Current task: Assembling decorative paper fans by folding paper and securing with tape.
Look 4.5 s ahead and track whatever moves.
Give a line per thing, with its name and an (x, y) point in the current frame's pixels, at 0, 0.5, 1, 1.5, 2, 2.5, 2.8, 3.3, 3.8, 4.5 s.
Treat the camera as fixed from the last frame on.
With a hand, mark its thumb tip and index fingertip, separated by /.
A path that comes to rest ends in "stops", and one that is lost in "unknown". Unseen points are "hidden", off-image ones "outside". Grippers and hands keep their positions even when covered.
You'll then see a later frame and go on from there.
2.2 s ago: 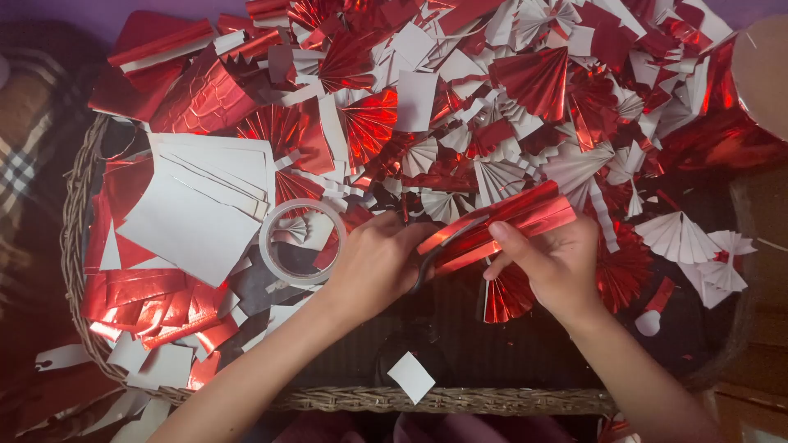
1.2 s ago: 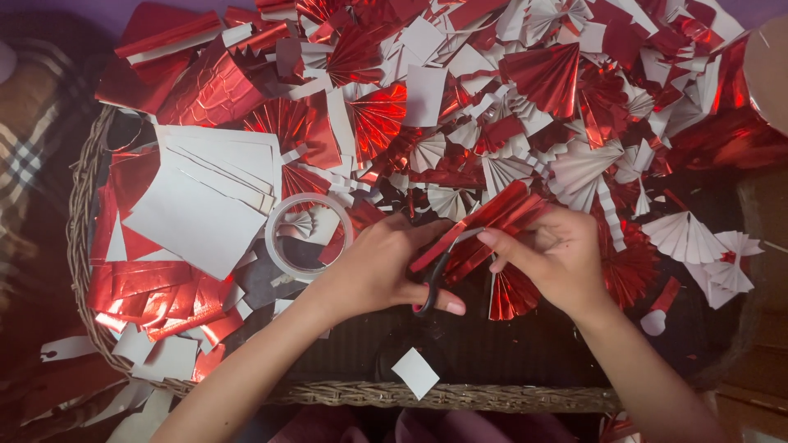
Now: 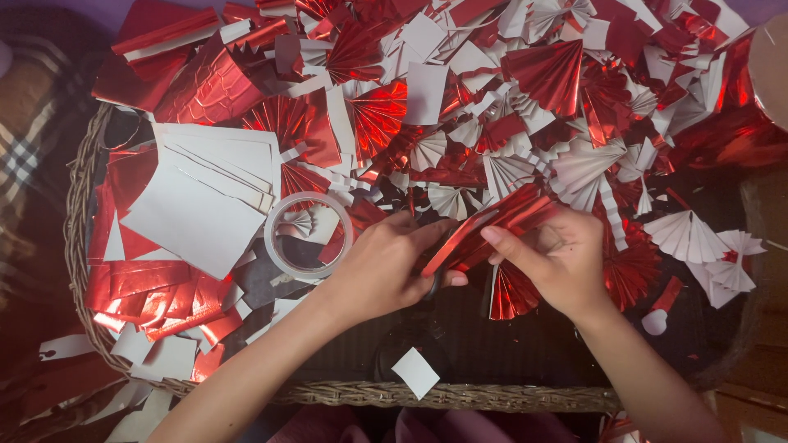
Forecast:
scissors with pink and black handles: (453, 244) (454, 243) (458, 240) (456, 239) (458, 236) (459, 233) (459, 231) (457, 224) (342, 222) (320, 234)
small pleated red foil paper: (496, 230) (496, 232) (497, 233) (492, 231) (492, 231) (494, 231) (494, 234) (484, 240) (486, 234) (485, 261)
left hand: (464, 285)/(454, 228) (466, 283)/(455, 224) (468, 282)/(460, 225) (465, 278)/(459, 225) (467, 276)/(458, 221) (466, 274)/(458, 219) (463, 273)/(458, 218) (470, 269)/(455, 239) (320, 248)/(328, 204) (455, 262)/(463, 261)
right hand: (486, 233)/(489, 228) (483, 237)/(492, 233) (482, 239)/(492, 237) (480, 233)/(492, 233) (480, 236)/(489, 236) (478, 240)/(488, 240) (476, 237)/(487, 243) (464, 242)/(481, 256) (489, 232)/(495, 201) (489, 249)/(494, 232)

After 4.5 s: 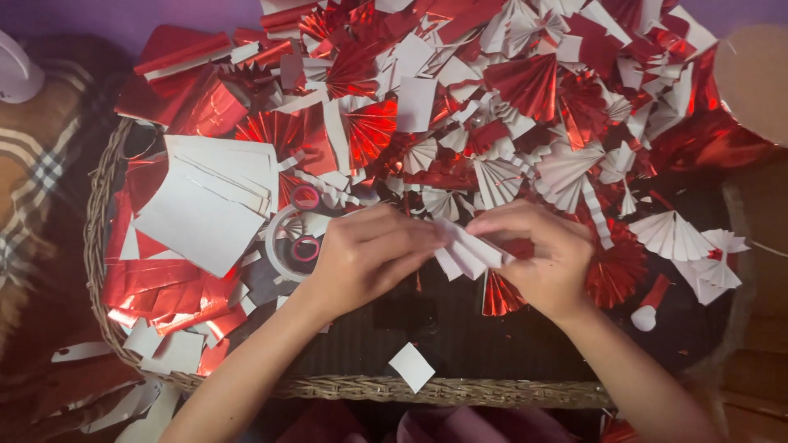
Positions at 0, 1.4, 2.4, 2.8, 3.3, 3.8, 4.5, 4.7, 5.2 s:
small pleated red foil paper: (468, 250) (442, 253) (447, 246) (442, 237) (431, 247) (422, 228) (464, 243) (473, 236) (479, 223)
left hand: (439, 248)/(446, 248) (438, 257)/(441, 253) (444, 250)/(445, 244) (439, 250)/(437, 238) (428, 234)/(426, 229) (404, 207)/(398, 192) (444, 253)/(440, 241) (445, 250)/(448, 245) (450, 259)/(450, 243)
right hand: (473, 241)/(477, 223) (449, 254)/(452, 266) (455, 259)/(459, 236) (454, 249)/(458, 243) (443, 270)/(447, 254) (472, 254)/(470, 240) (475, 252)/(479, 231) (475, 255)/(473, 199) (464, 241)/(464, 225)

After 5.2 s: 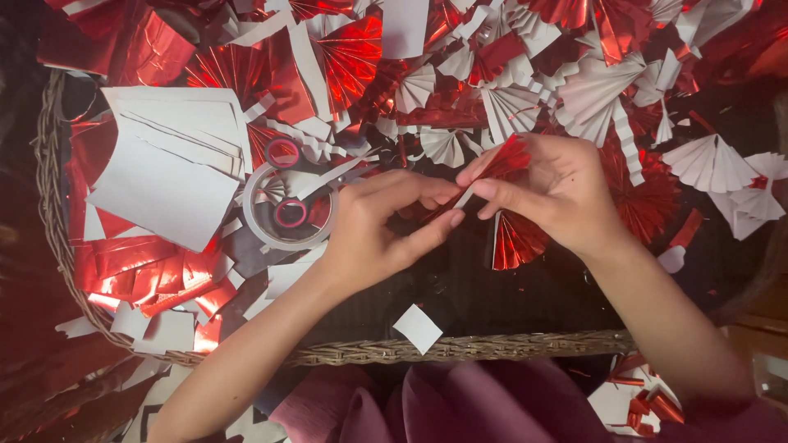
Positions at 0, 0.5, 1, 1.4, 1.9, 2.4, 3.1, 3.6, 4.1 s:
small pleated red foil paper: (491, 170) (462, 230) (469, 231) (454, 219) (439, 197) (450, 204) (448, 195) (449, 189) (445, 190)
left hand: (458, 217)/(457, 197) (452, 214)/(454, 199) (460, 216)/(464, 192) (474, 253)/(460, 190) (439, 213)/(441, 163) (418, 194)/(431, 176) (439, 241)/(438, 181) (434, 210)/(433, 181) (432, 203)/(434, 173)
right hand: (473, 192)/(473, 172) (457, 211)/(462, 207) (466, 188)/(471, 204) (467, 203)/(478, 203) (469, 197)/(480, 175) (477, 193)/(493, 188) (476, 191)/(490, 192) (468, 199)/(494, 179) (471, 198)/(499, 191)

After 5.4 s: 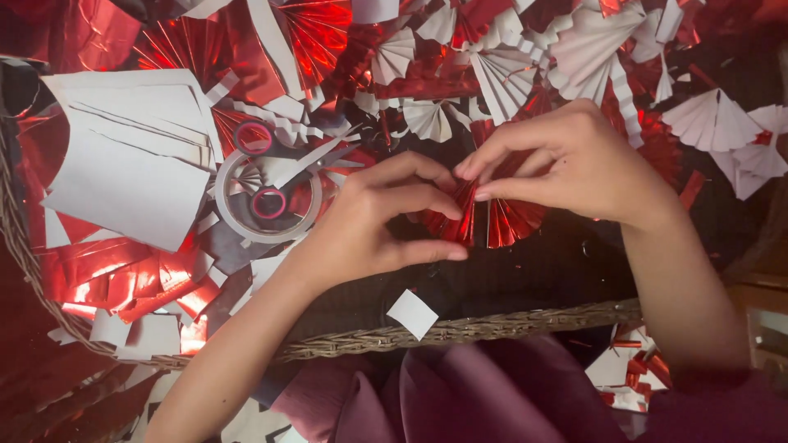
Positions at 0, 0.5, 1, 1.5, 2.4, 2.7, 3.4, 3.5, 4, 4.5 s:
small pleated red foil paper: (457, 215) (475, 221) (477, 233) (473, 236) (484, 248) (486, 248) (482, 222) (467, 225) (464, 254) (456, 270)
large red foil fan: (510, 204) (510, 204) (519, 175) (517, 172) (489, 186) stops
left hand: (462, 257)/(460, 220) (450, 223)/(478, 202) (456, 228)/(445, 206) (443, 229)/(464, 197) (465, 201)/(473, 220) (467, 203)/(478, 216) (475, 243)/(463, 219) (470, 247)/(457, 219) (475, 252)/(463, 245) (485, 256)/(480, 243)
right hand: (479, 199)/(465, 177) (523, 217)/(525, 202) (524, 229)/(521, 222) (532, 222)/(522, 218) (525, 233)/(504, 246) (529, 234)/(504, 245) (483, 251)/(499, 246) (487, 248)/(501, 239) (479, 263)/(496, 241) (477, 267)/(485, 257)

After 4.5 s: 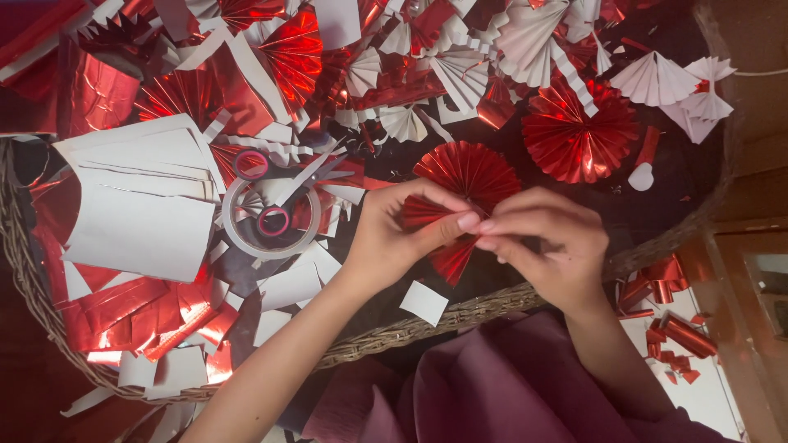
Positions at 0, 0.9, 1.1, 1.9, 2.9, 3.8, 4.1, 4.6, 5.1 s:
small pleated red foil paper: (453, 239) (476, 223) (476, 222) (484, 214) (454, 240) (469, 202) (479, 210) (472, 210) (462, 199)
left hand: (476, 220)/(470, 210) (454, 203)/(471, 184) (478, 299)/(487, 197) (462, 214)/(466, 211) (479, 281)/(450, 228) (424, 198)/(419, 197) (442, 215)/(428, 202) (410, 198)/(411, 193) (405, 180)/(405, 180)
right hand: (471, 234)/(477, 222) (491, 224)/(502, 224) (492, 226)/(508, 217) (494, 221)/(515, 225) (497, 259)/(514, 244) (478, 268)/(505, 250) (527, 235)/(545, 221) (521, 234)/(506, 238) (512, 227)/(501, 230)

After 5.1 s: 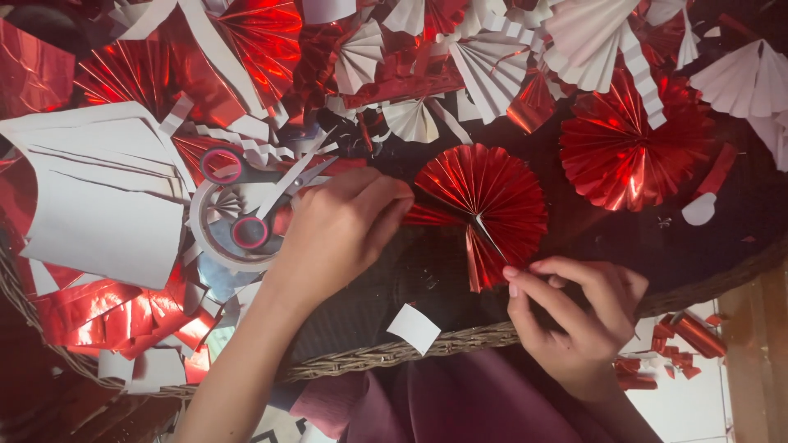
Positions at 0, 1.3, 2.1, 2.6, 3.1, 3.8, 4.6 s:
small pleated red foil paper: (468, 231) (480, 252) (488, 268) (466, 273) (467, 272) (442, 270) (396, 297)
large red foil fan: (489, 194) (501, 196) (493, 209) (493, 205) (486, 201) (473, 196) (473, 196)
left hand: (402, 201)/(402, 198) (443, 214)/(453, 206) (434, 242)/(414, 232) (448, 299)/(449, 276) (451, 313)/(459, 272) (427, 257)/(442, 236) (415, 257)/(412, 246)
right hand: (524, 270)/(509, 274) (520, 273)/(511, 278) (502, 302)/(500, 294) (483, 301)/(486, 297) (480, 292)/(481, 291) (474, 269)/(472, 260) (428, 310)/(431, 297)

